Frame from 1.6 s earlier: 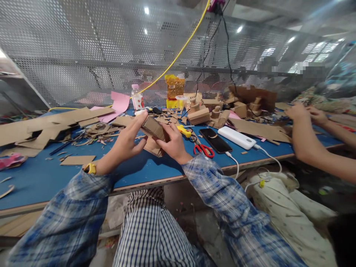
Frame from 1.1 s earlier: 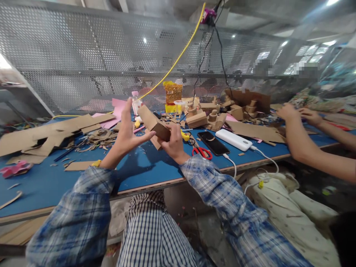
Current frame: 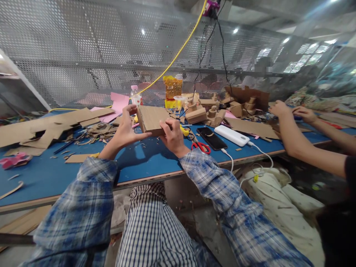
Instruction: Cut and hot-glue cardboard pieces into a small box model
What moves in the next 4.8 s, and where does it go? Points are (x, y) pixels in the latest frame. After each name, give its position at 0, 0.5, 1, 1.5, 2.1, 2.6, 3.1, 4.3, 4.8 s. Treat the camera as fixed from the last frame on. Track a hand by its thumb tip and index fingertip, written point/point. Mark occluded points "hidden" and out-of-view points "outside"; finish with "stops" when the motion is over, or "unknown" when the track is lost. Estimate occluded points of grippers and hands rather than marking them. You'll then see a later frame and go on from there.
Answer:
left hand: (152, 136)/(137, 107) (152, 137)/(139, 109) (151, 138)/(140, 110) (152, 138)/(141, 113) (152, 137)/(144, 118) (152, 138)/(144, 121) (153, 137)/(146, 116) (139, 123)/(138, 129) (138, 119)/(135, 120)
right hand: (159, 132)/(157, 123) (160, 132)/(157, 123) (163, 130)/(155, 124) (164, 129)/(157, 123) (163, 128)/(158, 122) (164, 128)/(158, 123) (165, 128)/(159, 122) (159, 132)/(152, 129) (163, 129)/(157, 125)

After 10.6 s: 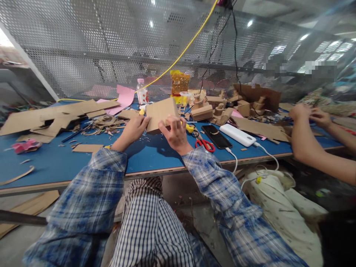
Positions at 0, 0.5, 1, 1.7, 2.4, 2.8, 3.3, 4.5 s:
small cardboard box model: (161, 114) (163, 115) (166, 114) (165, 114) (159, 117) (161, 115) (153, 122) hidden
yellow hot glue gun: (190, 128) (190, 128) (190, 128) (190, 128) (190, 128) (190, 128) (175, 122) (183, 105)
left hand: (147, 117)/(145, 126) (147, 120)/(144, 127) (145, 119)/(145, 127) (153, 122)/(148, 131) (141, 113)/(138, 124) (150, 120)/(143, 105) (154, 130)/(140, 98) unknown
right hand: (164, 125)/(158, 122) (164, 125)/(159, 122) (169, 123)/(164, 120) (168, 124)/(163, 120) (164, 129)/(158, 126) (168, 125)/(165, 121) (167, 130)/(173, 115) (175, 111)/(175, 112)

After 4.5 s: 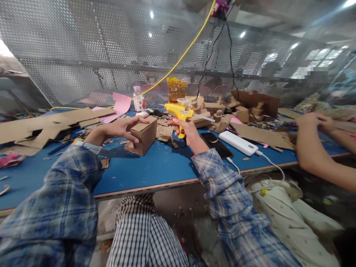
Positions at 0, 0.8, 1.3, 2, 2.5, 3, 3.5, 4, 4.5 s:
yellow hot glue gun: (180, 113) (167, 132) (167, 131) (168, 129) (169, 128) (169, 127) stops
right hand: (171, 120)/(171, 121) (156, 139)/(162, 143) (155, 138)/(163, 142) (156, 136)/(163, 139) (158, 136)/(165, 139) (159, 134)/(165, 138) (160, 133)/(167, 138) stops

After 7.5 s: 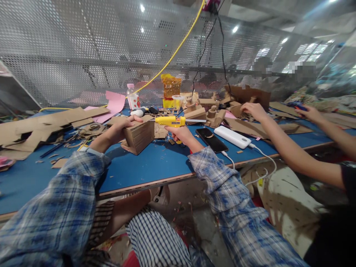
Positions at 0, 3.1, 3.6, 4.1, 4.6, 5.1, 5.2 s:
small cardboard box model: (139, 136) (139, 125) (139, 129) (140, 131) (139, 132) (137, 130) (137, 130)
yellow hot glue gun: (171, 122) (182, 112) (177, 120) stops
right hand: (164, 128)/(169, 131) (172, 117)/(175, 122) (164, 123)/(168, 129) (165, 124)/(168, 126) (166, 124)/(168, 125) (167, 124)/(170, 126) (168, 125)/(171, 126)

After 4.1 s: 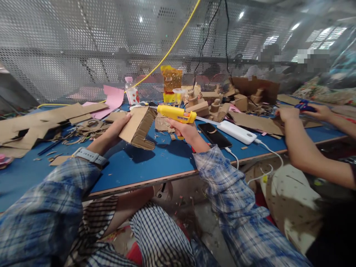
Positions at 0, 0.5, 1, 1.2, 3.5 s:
left hand: (132, 115)/(138, 119) (132, 115)/(136, 120) (130, 114)/(136, 119) (129, 113)/(136, 119) (144, 144)/(148, 131)
right hand: (165, 119)/(168, 122) (166, 119)/(168, 121) (167, 120)/(171, 121) (168, 120)/(171, 121) (173, 114)/(174, 119)

